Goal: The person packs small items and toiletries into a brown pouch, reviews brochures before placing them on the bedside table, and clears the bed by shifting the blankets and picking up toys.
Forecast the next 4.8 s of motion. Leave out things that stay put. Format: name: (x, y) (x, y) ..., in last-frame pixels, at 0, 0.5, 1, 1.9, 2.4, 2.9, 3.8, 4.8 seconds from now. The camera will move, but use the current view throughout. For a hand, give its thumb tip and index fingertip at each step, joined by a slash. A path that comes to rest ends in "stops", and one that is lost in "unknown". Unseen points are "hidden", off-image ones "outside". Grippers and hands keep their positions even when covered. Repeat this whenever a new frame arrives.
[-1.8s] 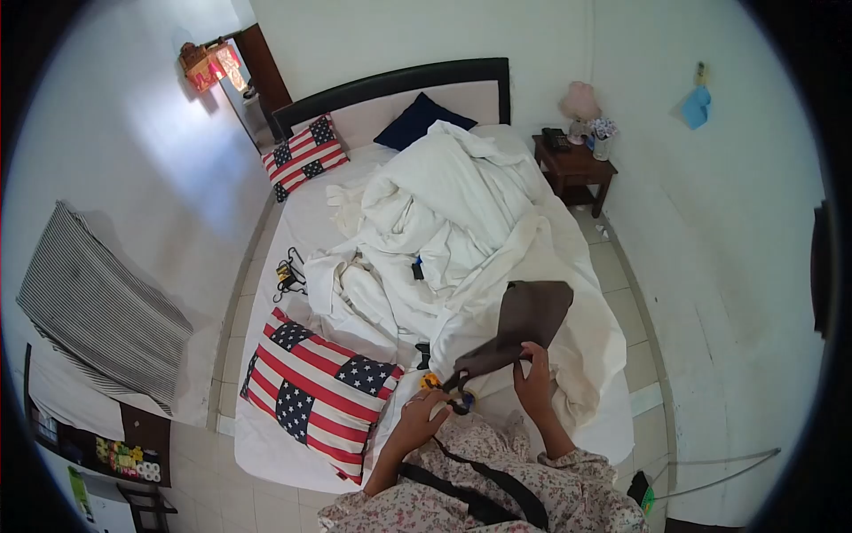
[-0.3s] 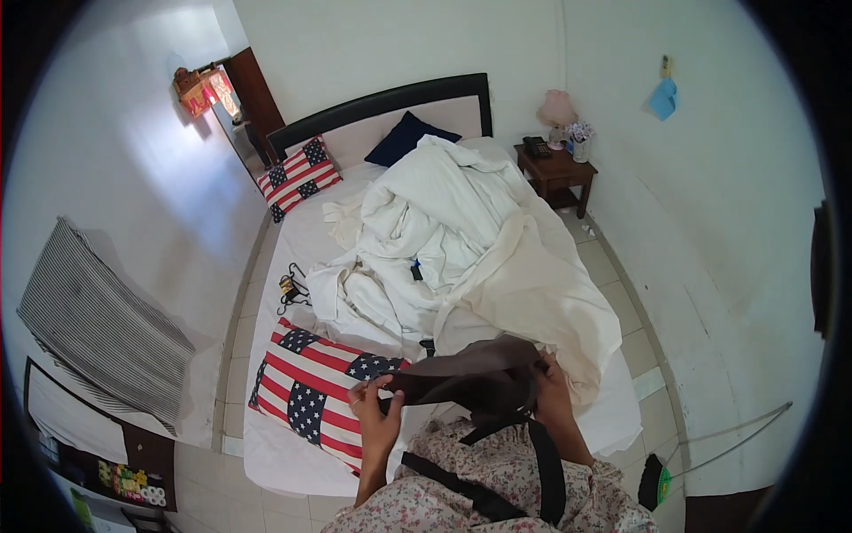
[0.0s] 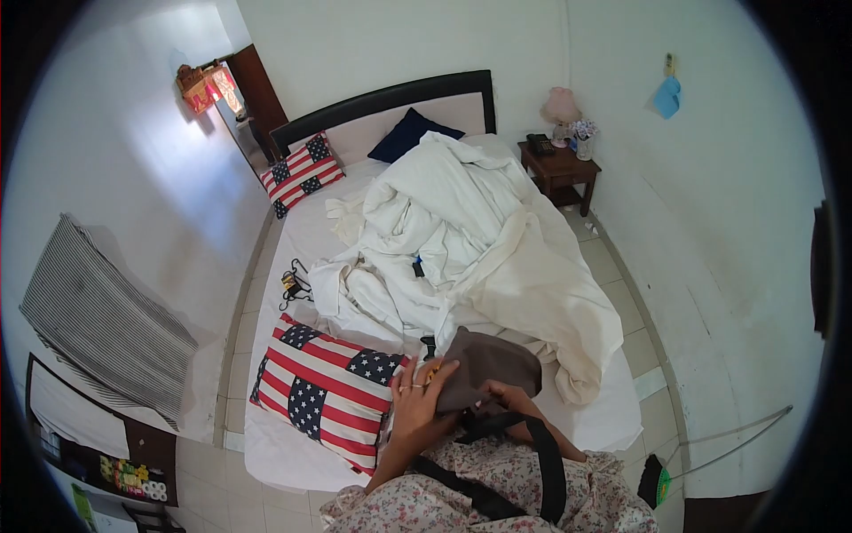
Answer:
brown fabric tote pouch: (487, 372) (439, 397) (471, 392) (460, 391) (452, 394) (479, 393) (496, 385) (486, 373)
left hand: (450, 401)/(451, 364) (433, 409)/(440, 387) (433, 416)/(433, 404) (410, 400)/(420, 397) (359, 373)/(377, 377) (404, 407)/(409, 387) (420, 379)/(437, 376) (382, 353)/(385, 331)
right hand: (479, 408)/(475, 400) (510, 394)/(508, 379) (518, 376)/(517, 366) (524, 379)/(513, 366) (509, 403)/(508, 404) (555, 386)/(540, 362) (578, 348)/(570, 345) (571, 362)/(560, 341)

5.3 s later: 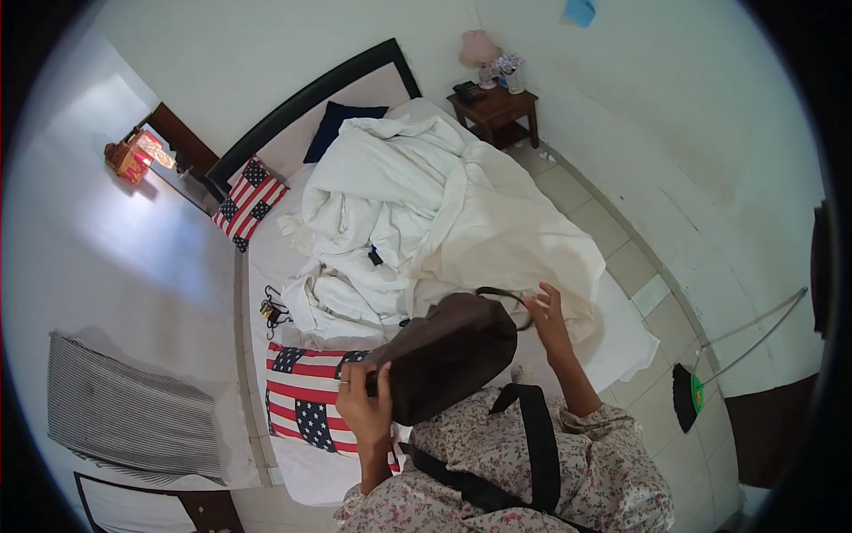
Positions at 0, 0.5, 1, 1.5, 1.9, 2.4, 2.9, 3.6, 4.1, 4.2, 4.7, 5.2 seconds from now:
brown fabric tote pouch: (442, 357) (403, 376) (383, 391) (403, 390) (402, 383) (410, 360) (418, 387) (419, 380) (414, 355) (410, 340) (445, 372) (425, 354)
left hand: (384, 368)/(372, 369) (344, 390)/(333, 401) (374, 422)/(357, 433) (396, 443)/(366, 446) (358, 440)/(346, 446) (333, 408)/(329, 398) (333, 397)/(348, 387) (308, 407)/(330, 390) (339, 407)/(326, 387) (330, 408)/(321, 390) (377, 397)/(368, 385) (399, 398)/(397, 383)
right hand: (528, 300)/(541, 285) (518, 324)/(514, 319) (461, 357)/(471, 329) (464, 342)/(465, 328) (475, 328)/(474, 308) (492, 331)/(491, 315) (492, 359)/(479, 360) (528, 322)/(490, 329) (502, 352)/(495, 314) (515, 337)/(507, 305) (521, 329)/(524, 318) (457, 365)/(441, 332)

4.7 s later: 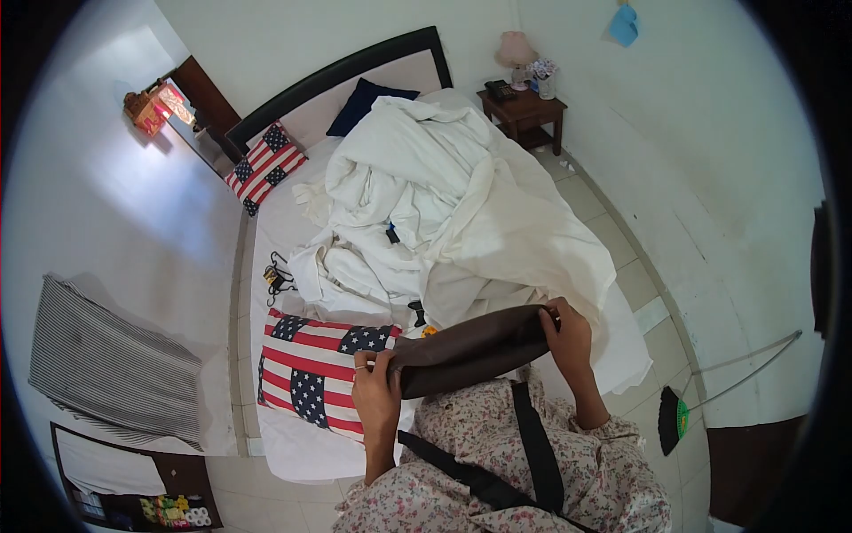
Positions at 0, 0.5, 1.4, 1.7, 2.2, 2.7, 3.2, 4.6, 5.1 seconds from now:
brown fabric tote pouch: (469, 350) (450, 330) (384, 360) (387, 372) (407, 370) (429, 368) (412, 387) (430, 354) (424, 350)
yellow and green toy: (429, 332) (429, 332) (429, 332) (435, 330) (459, 300) (419, 369) (445, 359) stops
small blue object: hidden hidden (465, 339) (465, 339) (465, 339) hidden hidden (427, 338) hidden
left hand: (395, 370)/(388, 356) (419, 372)/(420, 356) (384, 409)/(345, 383) (390, 424)/(347, 403) (423, 413)/(386, 403) (434, 406)/(403, 394) (421, 427)/(382, 407) (424, 389)/(397, 367) (421, 388)/(400, 361)
right hand: (545, 318)/(550, 308) (478, 346)/(468, 310) (468, 305)/(469, 290) (449, 355)/(444, 340) (474, 320)/(469, 309) (427, 368)/(416, 354) (464, 340)/(459, 335) (443, 336)/(432, 330) (415, 318)/(405, 306)

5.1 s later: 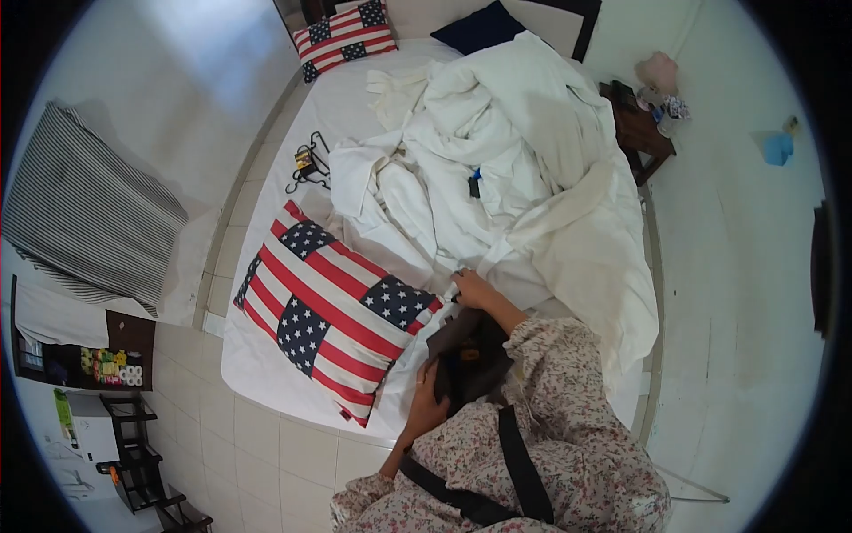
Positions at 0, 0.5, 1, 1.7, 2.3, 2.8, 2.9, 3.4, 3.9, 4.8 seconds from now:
brown fabric tote pouch: (469, 357) (466, 356) (468, 364) (470, 369) (468, 366) (467, 363) (465, 366) (468, 366) (471, 392) (287, 514)
yellow and green toy: (469, 354) (469, 354) (469, 354) (469, 354) (469, 354) (472, 359) (472, 360) (475, 365) (416, 417) (306, 491)
small black object: (459, 286) (461, 283) (489, 362) hidden hidden hidden hidden hidden hidden hidden
roll of beige tape: (493, 347) (493, 347) (493, 347) (493, 347) (545, 363) (453, 366) hidden hidden hidden (301, 493)
left hand: (445, 396)/(437, 357) (439, 396)/(431, 360) (444, 399)/(432, 359) (437, 406)/(421, 370) (432, 405)/(416, 366) (433, 402)/(419, 364) (432, 403)/(420, 366) (453, 409)/(430, 375) (433, 417)/(429, 398) outside/(259, 522)
right hand: (459, 296)/(453, 276) (458, 299)/(457, 272) (482, 373)/(488, 344) (542, 346)/(547, 342) (542, 368)/(545, 366) (462, 392)/(460, 378) (461, 397)/(456, 383) (512, 361)/(513, 352) (519, 397)/(520, 378) (321, 505)/(306, 483)

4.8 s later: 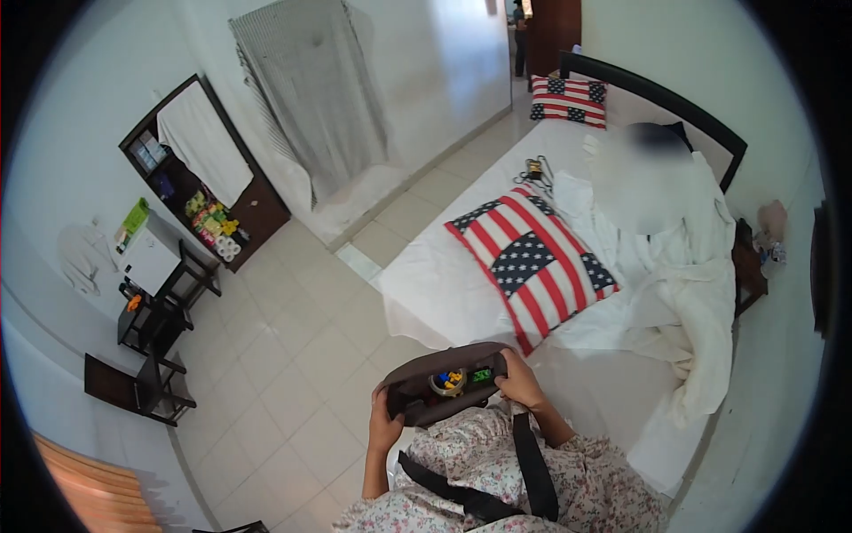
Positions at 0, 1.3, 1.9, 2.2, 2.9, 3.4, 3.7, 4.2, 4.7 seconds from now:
brown fabric tote pouch: (443, 384) (269, 233) (339, 161) (379, 137) (449, 106) (501, 105) (521, 113) (549, 112) (561, 133)
yellow and green toy: (461, 380) (277, 237) (344, 170) (384, 144) hidden hidden hidden hidden hidden
small blue object: (443, 378) (269, 237) (345, 166) (380, 139) (454, 117) (500, 107) hidden hidden hidden
roll of beige tape: (449, 382) (261, 221) (332, 149) (372, 122) (443, 92) (496, 90) hidden hidden hidden
left hand: (400, 415)/(389, 385) (246, 261)/(245, 247) (313, 168)/(324, 154) (354, 143)/(367, 131) (434, 104)/(446, 97) (487, 98)/(502, 94) (513, 106)/(527, 105) (550, 110)/(563, 110) (563, 127)/(573, 127)
right hand: (499, 378)/(500, 351) (295, 222)/(297, 212) (362, 174)/(372, 163) (396, 147)/(410, 139) (453, 121)/(470, 117) (501, 121)/(518, 121) (514, 128)/(531, 130) (541, 122)/(557, 122) (529, 161)/(541, 162)

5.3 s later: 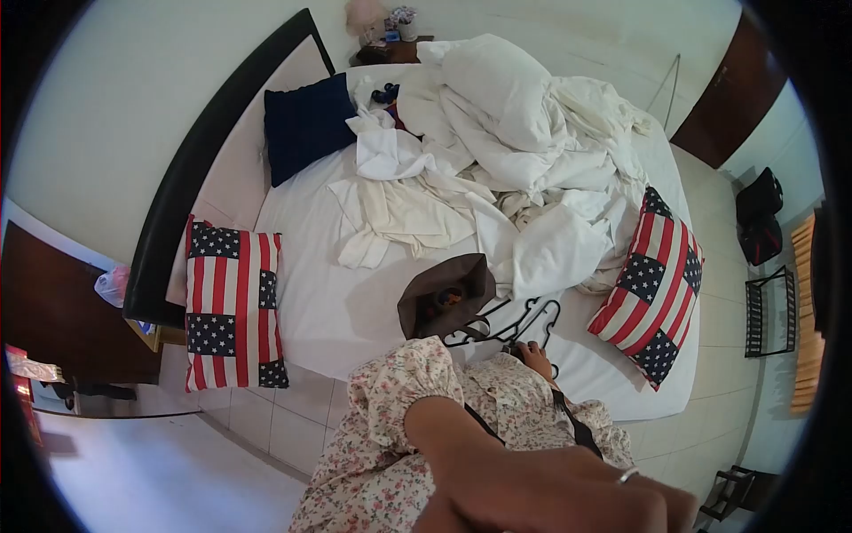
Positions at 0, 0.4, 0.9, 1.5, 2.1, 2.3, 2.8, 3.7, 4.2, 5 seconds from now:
small black and gold box: (515, 349) (520, 347) (516, 294) (435, 296) (426, 302) (426, 302) (417, 309) (417, 304) stops
black clothes hanger: (537, 325) (537, 325) (537, 325) (537, 325) (542, 336) (567, 334) (573, 334) (557, 298) (557, 298) hidden
white garment: (554, 249) (554, 249) (554, 249) (554, 249) (554, 249) (554, 249) (554, 249) (583, 247) (587, 252) (587, 252)
left hand: outside outside (422, 317)/(420, 298) (409, 304)/(404, 280) (419, 310)/(415, 284) (418, 317)/(413, 288) (390, 330)/(383, 309) (398, 317)/(386, 292) (403, 306)/(393, 282) (404, 310)/(399, 284)
right hand: (521, 361)/(519, 342) (523, 359)/(524, 344) (504, 313)/(525, 294) (517, 320)/(531, 297) (538, 361)/(550, 359) (560, 352)/(572, 350) (575, 343)/(596, 340) (558, 277)/(563, 278) (548, 236)/(547, 221) (516, 229)/(506, 239)

